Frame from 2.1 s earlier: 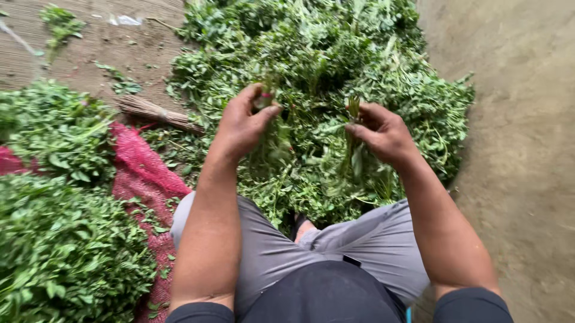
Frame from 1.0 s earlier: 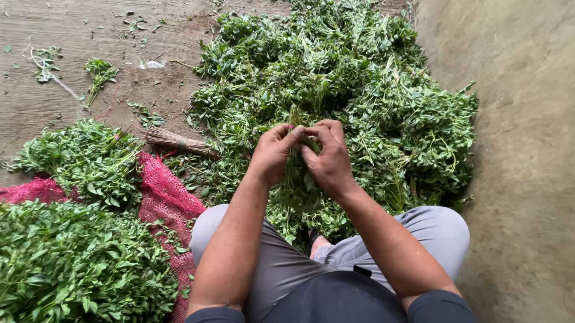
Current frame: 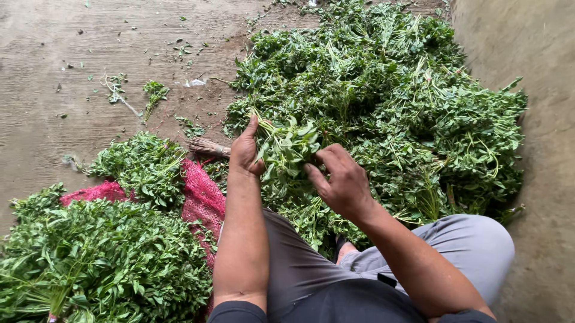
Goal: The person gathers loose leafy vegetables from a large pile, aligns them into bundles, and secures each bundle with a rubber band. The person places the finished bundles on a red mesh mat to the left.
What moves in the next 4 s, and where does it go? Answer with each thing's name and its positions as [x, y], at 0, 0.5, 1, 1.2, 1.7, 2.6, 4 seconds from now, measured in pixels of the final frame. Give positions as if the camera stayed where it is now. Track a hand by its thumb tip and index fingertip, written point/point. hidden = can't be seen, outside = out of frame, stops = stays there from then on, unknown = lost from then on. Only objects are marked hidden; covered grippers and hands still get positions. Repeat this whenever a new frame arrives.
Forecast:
leafy green bundle with red band: [283, 146] [273, 146] [274, 140] [276, 143] [266, 131] [268, 129] [279, 141]
left hand: [252, 116]/[267, 119] [231, 116]/[250, 116] [236, 111]/[257, 110] [231, 117]/[248, 116] [226, 120]/[243, 113] [228, 124]/[245, 118] [239, 118]/[262, 116]
right hand: [311, 167]/[315, 159] [334, 220]/[338, 217] [293, 184]/[303, 178] [292, 188]/[302, 187] [303, 187]/[311, 180] [286, 165]/[296, 158] [320, 168]/[325, 162]

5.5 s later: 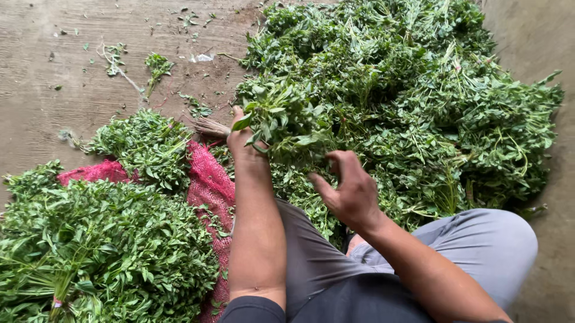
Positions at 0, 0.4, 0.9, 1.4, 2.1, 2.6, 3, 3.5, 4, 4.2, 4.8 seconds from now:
leafy green bundle with red band: [279, 118] [277, 118] [271, 116] [263, 119] [253, 123] [257, 121] [266, 127] [259, 129] [278, 143] [270, 142] [295, 131]
left hand: [235, 109]/[250, 108] [232, 112]/[247, 112] [229, 105]/[245, 98] [224, 109]/[240, 104] [228, 99]/[245, 97] [223, 99]/[241, 97] [224, 106]/[241, 104] [233, 94]/[254, 95] [244, 96]/[265, 99] [235, 95]/[257, 97] [283, 105]/[279, 101]
right hand: [310, 176]/[329, 156] [321, 204]/[331, 207] [299, 154]/[306, 146] [306, 185]/[305, 184] [330, 171]/[327, 161] [332, 214]/[328, 206] [301, 179]/[310, 181] [327, 193]/[329, 176] [319, 233]/[323, 233] [336, 232]/[323, 217] [345, 186]/[346, 182]

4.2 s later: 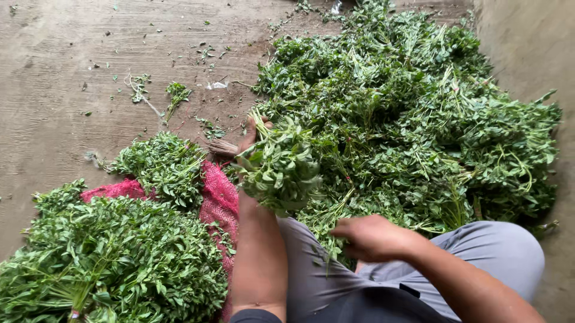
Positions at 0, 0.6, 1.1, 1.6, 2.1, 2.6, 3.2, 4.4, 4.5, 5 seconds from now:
leafy green bundle with red band: [279, 161] [302, 151] [332, 174] [330, 179] [328, 181] [336, 178] [337, 179] [357, 181] [364, 175] [311, 155]
left hand: [247, 120]/[267, 121] [291, 128]/[287, 124] [342, 159]/[330, 143] [344, 162]/[338, 150] [349, 170]/[335, 159] [348, 161]/[346, 155] [347, 154]/[344, 152] [363, 166]/[362, 160] [366, 174]/[374, 162] [333, 142]/[332, 146]
right hand: [343, 248]/[330, 233] [350, 203]/[352, 199] [338, 155]/[335, 149] [350, 156]/[346, 148] [370, 147]/[368, 148] [411, 125]/[408, 139] [398, 181]/[395, 194] [386, 167]/[385, 170] [403, 147]/[398, 154] [360, 167]/[362, 148]

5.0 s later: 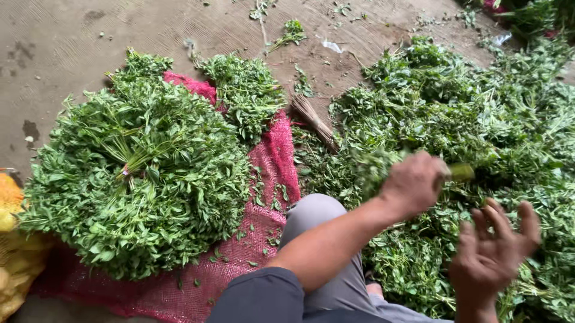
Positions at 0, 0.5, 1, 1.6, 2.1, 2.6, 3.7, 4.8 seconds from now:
long-stemmed leafy green bunch: hidden hidden [497, 304] [521, 319] [479, 291] [497, 285] [481, 255] [415, 155]
left hand: [433, 175]/[428, 177] [299, 120]/[304, 111] outside outside outside outside [496, 257]/[515, 245] [427, 109]/[427, 107]
right hand: [465, 223]/[483, 208] [535, 297]/[539, 293] [462, 322]/outside outside outside outside [558, 270]/[568, 247] [445, 253]/[441, 251]

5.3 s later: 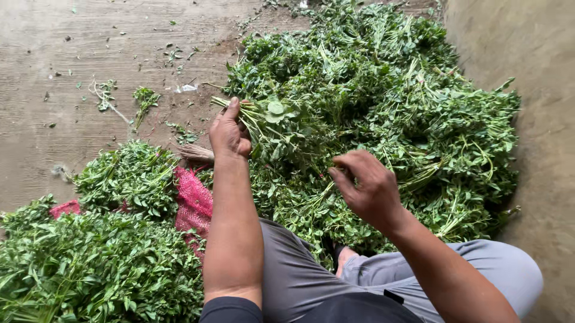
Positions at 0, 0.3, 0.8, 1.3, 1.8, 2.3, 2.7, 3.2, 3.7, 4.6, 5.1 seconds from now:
long-stemmed leafy green bunch: [274, 124] [278, 123] [252, 119] [268, 124] [269, 122] [273, 127] [268, 123] [272, 122] [266, 122] [262, 127] [266, 128]
left hand: [234, 99]/[239, 102] [240, 95]/[241, 97] [208, 102]/[212, 113] [228, 102]/[230, 112] [229, 103]/[230, 115] [228, 103]/[230, 111] [228, 108]/[234, 113] [227, 100]/[233, 109] [227, 100]/[231, 103] [225, 99]/[225, 100] [235, 102]/[233, 96]
right hand: [332, 175]/[336, 164] [301, 151]/[305, 139] [329, 235]/[318, 226] [296, 154]/[306, 154] [314, 160]/[315, 159] [307, 165]/[312, 170] [323, 174]/[323, 173] [302, 227]/[308, 224] [313, 153]/[323, 148] [301, 173]/[306, 173] [308, 159]/[313, 153]

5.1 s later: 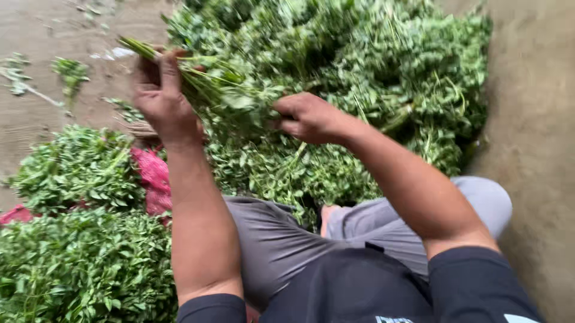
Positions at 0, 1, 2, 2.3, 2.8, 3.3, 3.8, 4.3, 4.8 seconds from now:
long-stemmed leafy green bunch: [216, 88] [185, 100] [285, 99] [264, 92] [250, 93] [228, 89] [242, 107] [294, 127] [244, 101]
small leafy green bunch: hidden [316, 159] [440, 148] [483, 115] [421, 107] [373, 128] [346, 119] [304, 131] [253, 107]
left hand: [167, 59]/[163, 51] [144, 68]/[145, 72] [272, 71]/[271, 65] [239, 61]/[239, 40] [197, 70]/[207, 69] [213, 68]/[220, 65] [238, 78]/[244, 71] [293, 99]/[300, 83] [200, 66]/[213, 61]
right hand: [272, 117]/[277, 110] [364, 140]/[361, 136] [438, 177]/[425, 169] [536, 101]/[522, 90] [437, 94]/[438, 85] [400, 90]/[392, 77] [348, 103]/[349, 95] [298, 92]/[295, 86] [340, 54]/[337, 44]

